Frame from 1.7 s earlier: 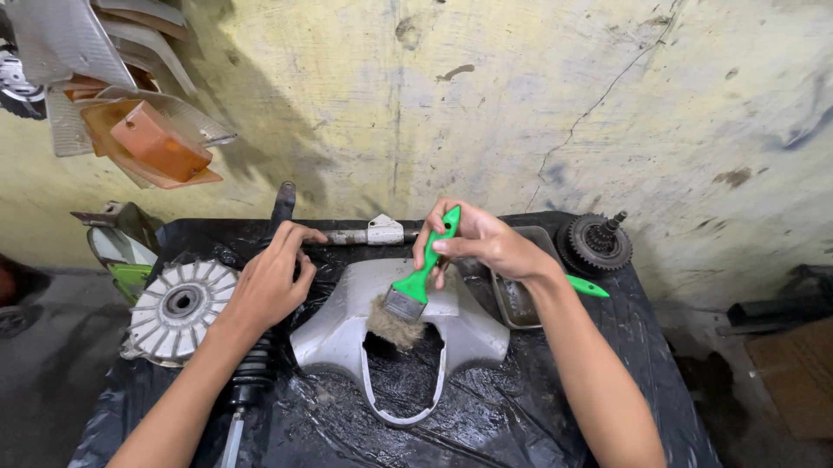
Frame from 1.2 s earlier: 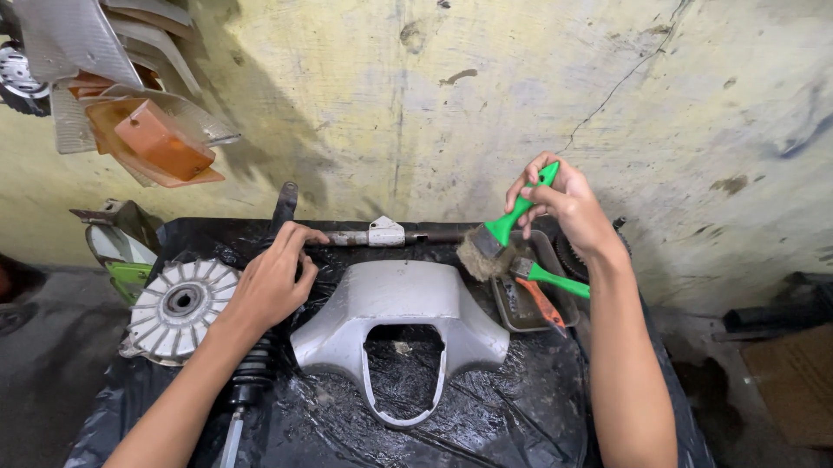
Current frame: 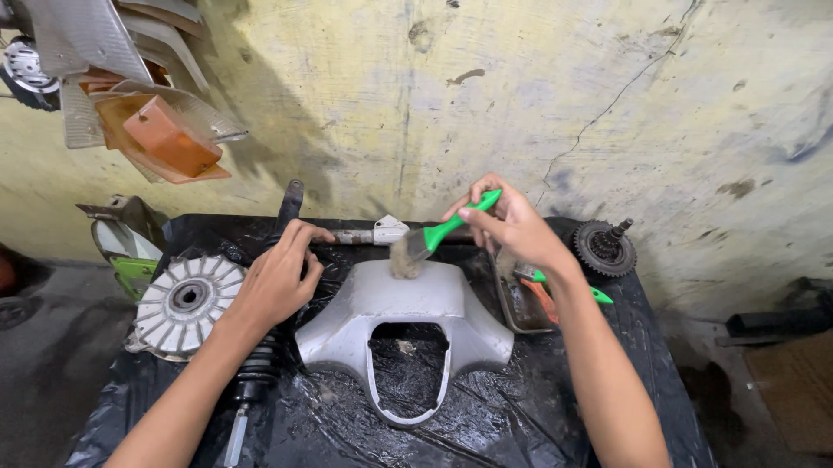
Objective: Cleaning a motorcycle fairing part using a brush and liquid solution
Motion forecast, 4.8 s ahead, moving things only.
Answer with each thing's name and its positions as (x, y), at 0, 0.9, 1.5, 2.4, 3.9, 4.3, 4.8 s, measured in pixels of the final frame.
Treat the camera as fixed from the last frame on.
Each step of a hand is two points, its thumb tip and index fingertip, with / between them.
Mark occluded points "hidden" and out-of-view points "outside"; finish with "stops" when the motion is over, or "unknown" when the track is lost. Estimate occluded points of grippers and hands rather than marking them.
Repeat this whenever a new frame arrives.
large green-handled paintbrush: (440, 231) (481, 236) (405, 262) (393, 255) (381, 267) (459, 229) (451, 238)
right hand: (461, 213)/(472, 204) (490, 214)/(500, 205) (425, 245)/(435, 234) (415, 240)/(424, 231) (401, 254)/(412, 242) (478, 204)/(491, 194) (465, 212)/(475, 202)

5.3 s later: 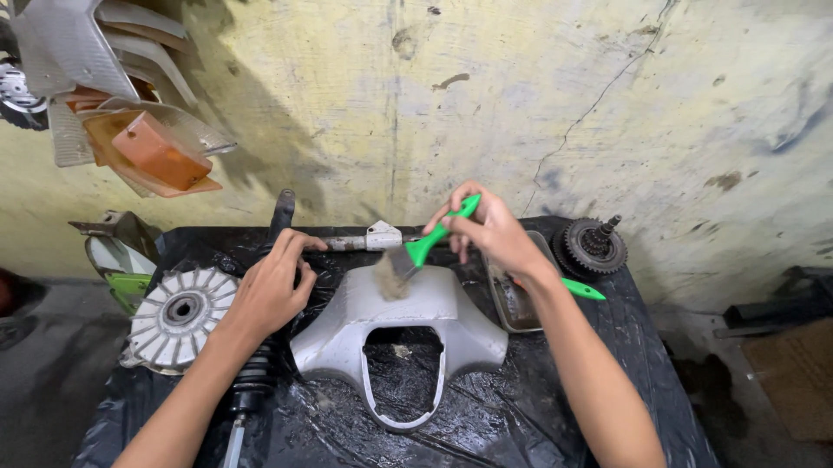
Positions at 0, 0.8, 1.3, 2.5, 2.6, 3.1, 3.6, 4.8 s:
large green-handled paintbrush: (426, 244) (397, 264) (475, 250) (484, 310) (487, 286) (474, 293) (453, 312) (502, 286)
right hand: (442, 220)/(451, 210) (418, 244)/(428, 230) (486, 219)/(492, 204) (476, 286)/(471, 274) (488, 260)/(485, 249) (468, 272)/(465, 257) (446, 290)/(444, 276) (503, 267)/(497, 255)

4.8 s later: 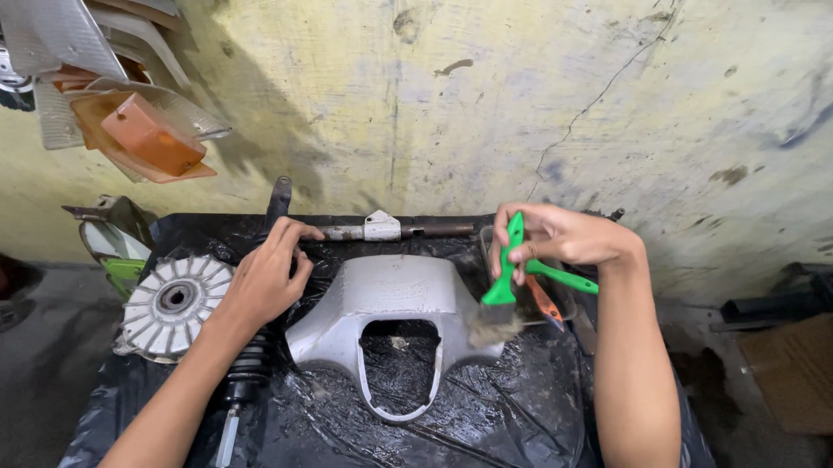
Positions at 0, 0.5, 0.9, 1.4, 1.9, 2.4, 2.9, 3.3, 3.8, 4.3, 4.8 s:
large green-handled paintbrush: (502, 279) (492, 248) (504, 256) (495, 251) (470, 263) (475, 226) (483, 232) (496, 274) (483, 266) (503, 303) (495, 264)
right hand: (503, 260)/(497, 248) (508, 230)/(510, 217) (516, 241)/(520, 231) (500, 228)/(500, 214) (471, 232)/(470, 219) (482, 201)/(486, 189) (490, 208)/(492, 196) (493, 246)/(492, 236) (480, 237)/(480, 227) (485, 279)/(476, 275) (487, 239)/(481, 230)

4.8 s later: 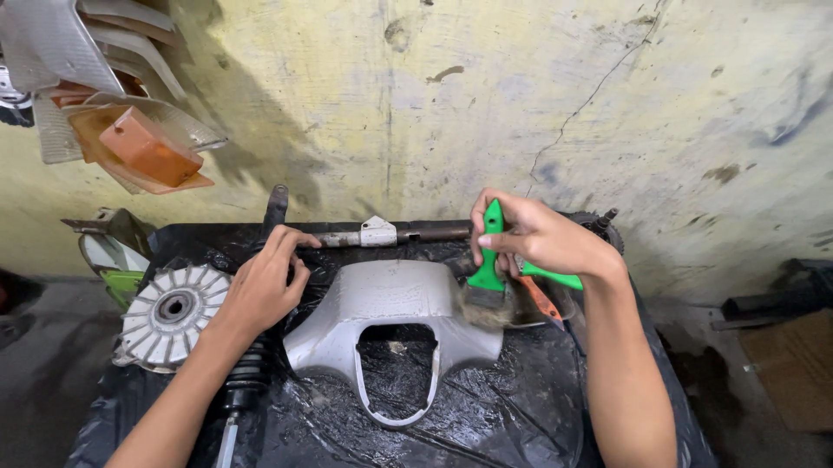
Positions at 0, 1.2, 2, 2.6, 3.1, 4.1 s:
large green-handled paintbrush: (488, 265) (485, 273) (469, 245) (469, 247) (465, 242) (477, 286)
right hand: (480, 241)/(474, 232) (471, 255)/(460, 247) (460, 230)/(459, 223) (461, 237)/(456, 230) (460, 232)/(453, 218) (460, 268)/(459, 265)

